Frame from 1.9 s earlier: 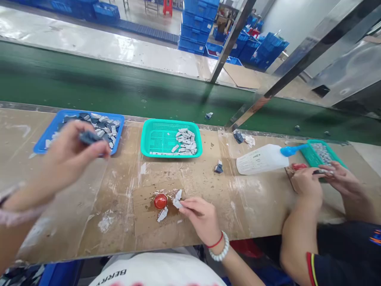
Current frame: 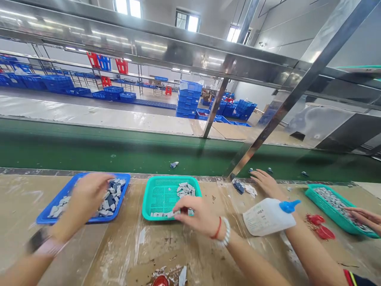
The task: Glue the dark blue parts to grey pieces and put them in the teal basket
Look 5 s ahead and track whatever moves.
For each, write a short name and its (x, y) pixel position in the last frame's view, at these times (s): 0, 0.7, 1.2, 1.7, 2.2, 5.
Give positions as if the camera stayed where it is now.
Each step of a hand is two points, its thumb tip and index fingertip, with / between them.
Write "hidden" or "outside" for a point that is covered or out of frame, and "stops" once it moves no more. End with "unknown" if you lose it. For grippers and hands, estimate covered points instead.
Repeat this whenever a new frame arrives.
dark blue part: (174, 164) (157, 166) outside (158, 281) (158, 279) hidden
grey piece: (174, 214) outside outside outside outside hidden
left hand: (131, 169)/(131, 174) (152, 163)/(149, 161) outside (164, 281)/(170, 277) (156, 274)/(163, 272) unknown
right hand: (175, 215)/(171, 214) outside outside outside outside outside

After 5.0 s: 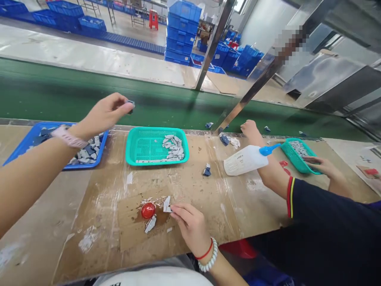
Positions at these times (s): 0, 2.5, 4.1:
dark blue part: (209, 125) (209, 125) (134, 219)
grey piece: hidden (149, 155) (166, 216)
right hand: (174, 214)/(168, 211) (148, 159)/(151, 154) (171, 224)/(170, 217)

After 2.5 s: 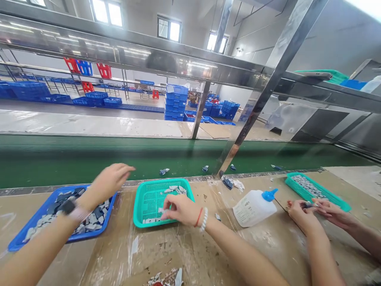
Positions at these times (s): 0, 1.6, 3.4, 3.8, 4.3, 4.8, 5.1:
dark blue part: (164, 171) outside hidden hidden hidden hidden hidden
grey piece: (161, 211) outside hidden hidden hidden hidden hidden
dark blue part: (205, 168) (205, 168) (205, 168) (147, 171) (87, 285) outside outside
grey piece: hidden hidden (165, 197) (192, 230) outside outside outside
right hand: (161, 216)/(164, 209) outside (163, 200)/(160, 200) (194, 231)/(193, 230) outside outside outside

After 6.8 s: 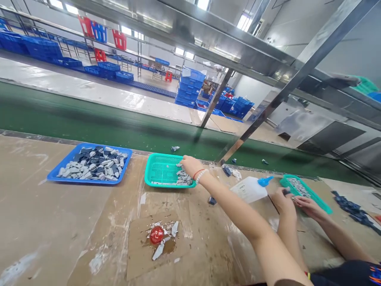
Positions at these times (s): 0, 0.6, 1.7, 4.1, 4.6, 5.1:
dark blue part: (175, 149) (175, 149) (103, 221) hidden hidden hidden
dark blue part: hidden hidden hidden (200, 147) (195, 142) (141, 152)
right hand: (183, 165)/(182, 165) (176, 162)/(176, 164) (176, 245)/(171, 243) (172, 178)/(173, 176) (294, 168)/(299, 164) unknown

